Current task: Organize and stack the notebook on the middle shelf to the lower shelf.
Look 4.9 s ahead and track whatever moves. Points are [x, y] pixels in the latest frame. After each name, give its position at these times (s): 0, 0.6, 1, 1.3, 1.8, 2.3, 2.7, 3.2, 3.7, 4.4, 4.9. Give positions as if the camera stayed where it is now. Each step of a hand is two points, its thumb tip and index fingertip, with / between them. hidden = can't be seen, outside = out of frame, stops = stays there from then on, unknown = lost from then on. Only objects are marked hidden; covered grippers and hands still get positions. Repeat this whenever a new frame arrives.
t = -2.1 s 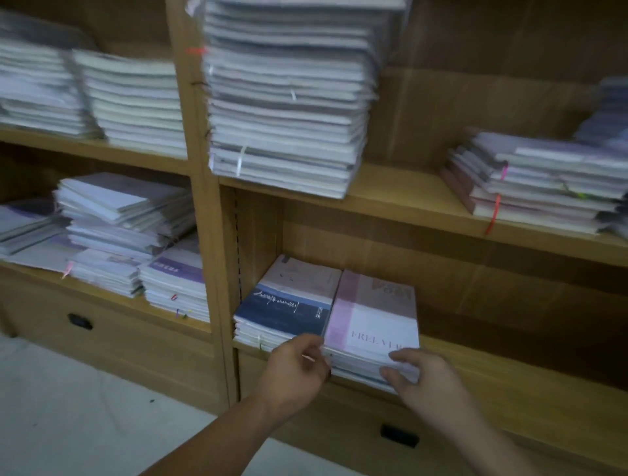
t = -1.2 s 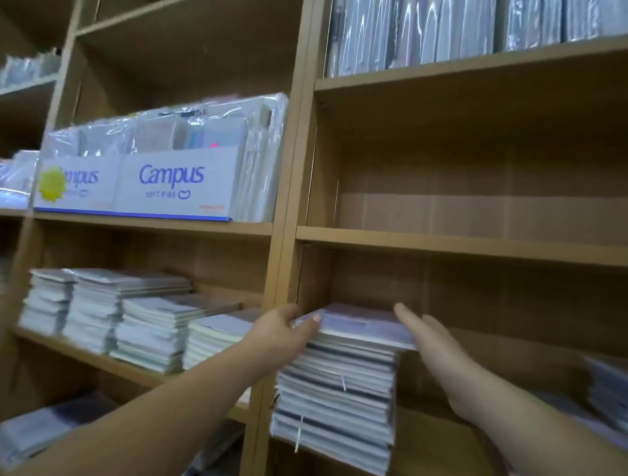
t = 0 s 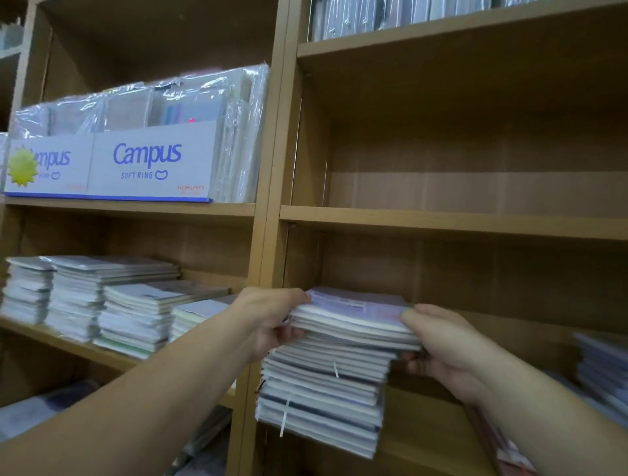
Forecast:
lilac "in the Wind" notebook stack: [355, 317] [367, 324] [365, 361] outside outside outside outside outside outside outside outside
left hand: [315, 301]/[303, 309] [323, 323]/[314, 327] [325, 393]/[306, 308] outside/[278, 374] outside outside outside outside outside outside outside
right hand: [396, 321]/[396, 316] [408, 331]/[409, 315] [421, 379]/[422, 334] outside/[480, 448] outside outside outside outside outside outside outside

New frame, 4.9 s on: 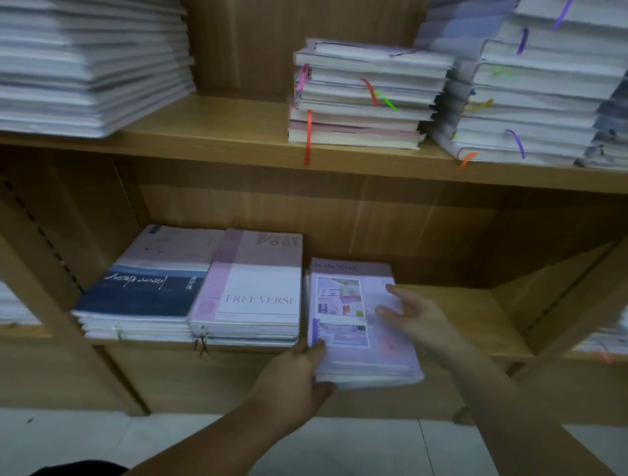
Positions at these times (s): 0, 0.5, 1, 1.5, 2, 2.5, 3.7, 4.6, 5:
lilac "in the Wind" notebook stack: [358, 320] [358, 321] [350, 309] [346, 298] [348, 294] [348, 293] [346, 291] [336, 283] [336, 283]
left hand: [337, 378]/[329, 334] [339, 387]/[327, 346] [319, 373]/[313, 376] [306, 349]/[286, 373] [306, 342]/[299, 362] [315, 342]/[298, 363] [310, 344]/[304, 360] [156, 292]/[167, 268] outside
right hand: [376, 312]/[385, 289] [388, 387]/[384, 323] [366, 373]/[370, 316] [357, 358]/[366, 309] [357, 344]/[369, 307] [365, 344]/[372, 310] [364, 338]/[370, 309] [169, 258]/[198, 285] outside

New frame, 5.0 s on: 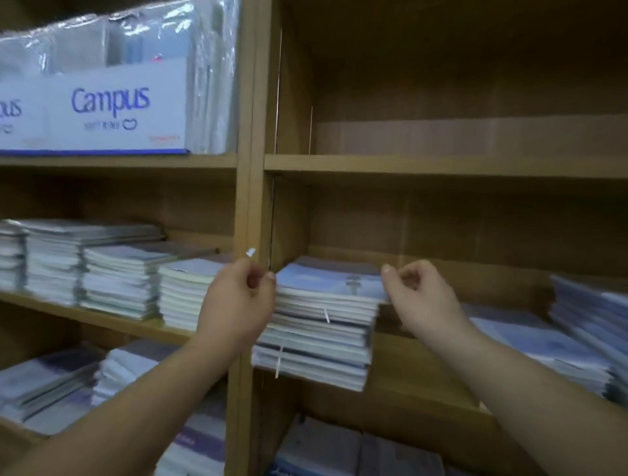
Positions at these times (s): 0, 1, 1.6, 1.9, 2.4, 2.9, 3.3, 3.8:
sky-blue "Ncounter Encourage" notebook stack: [329, 292] [349, 310] outside outside outside outside outside outside
left hand: [274, 273]/[271, 280] [311, 311]/[311, 313] outside outside outside outside outside outside
right hand: [382, 265]/[392, 280] [400, 295]/[393, 307] outside outside outside outside outside outside

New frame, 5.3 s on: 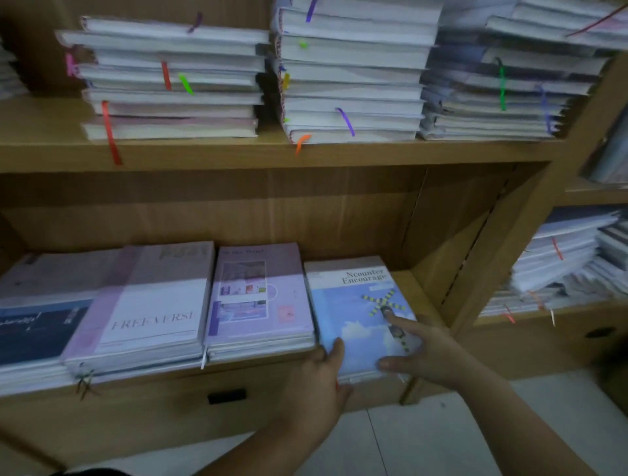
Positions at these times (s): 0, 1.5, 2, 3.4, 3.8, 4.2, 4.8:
sky-blue "Ncounter Encourage" notebook stack: [360, 316] [357, 288] [376, 284] stops
lavender "Pursuing Dreams" notebook stack: hidden hidden hidden outside outside outside [228, 302]
left hand: [354, 378]/[342, 327] [333, 365]/[333, 359] [314, 353]/[326, 348] outside outside unknown
right hand: [380, 371]/[381, 316] [385, 338]/[384, 297] [362, 330]/[366, 303] outside outside outside [201, 406]/[285, 212]

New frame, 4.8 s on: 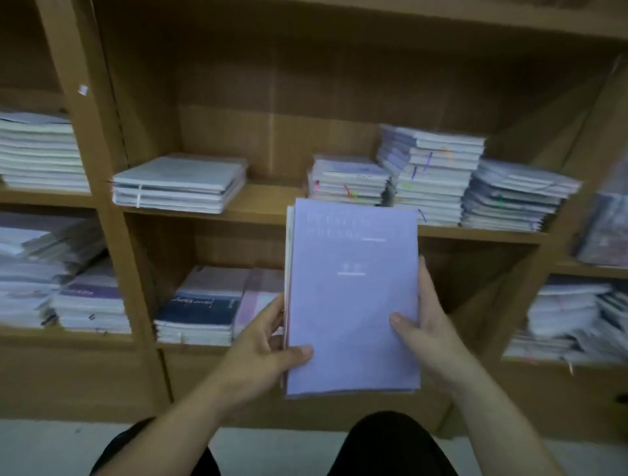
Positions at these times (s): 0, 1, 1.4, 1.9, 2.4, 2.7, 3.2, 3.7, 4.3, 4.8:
lavender "Pursuing Dreams" notebook stack: [353, 297] [399, 334] [371, 344] [350, 316] [349, 310] [349, 311] [348, 311] [348, 309] [343, 299] [344, 298]
left hand: [316, 346]/[304, 293] [370, 358]/[331, 301] [342, 340]/[322, 298] [329, 307]/[317, 292] [335, 325]/[324, 305] [324, 349]/[324, 325] [331, 341]/[326, 318] [322, 347]/[324, 316] [316, 329]/[310, 304] [318, 329]/[311, 326]
right hand: [386, 307]/[414, 253] [433, 351]/[460, 306] [402, 337]/[417, 306] [372, 310]/[377, 297] [369, 305]/[370, 296] [359, 337]/[368, 311] [367, 359]/[366, 316] [366, 349]/[370, 318] [360, 344]/[369, 309] [363, 339]/[370, 310]

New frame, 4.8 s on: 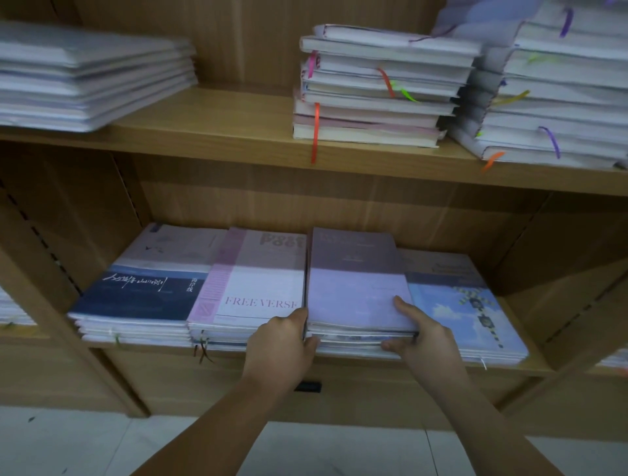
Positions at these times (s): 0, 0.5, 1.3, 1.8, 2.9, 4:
left hand: [316, 330]/[306, 323] [323, 324]/[321, 303] [317, 337]/[322, 313] [298, 363]/[305, 338] [309, 390]/[321, 336] [318, 399]/[327, 354]
right hand: [384, 343]/[396, 299] [396, 327]/[396, 304] [378, 345]/[394, 298] [383, 344]/[398, 301] [361, 346]/[367, 306] [363, 357]/[391, 294]

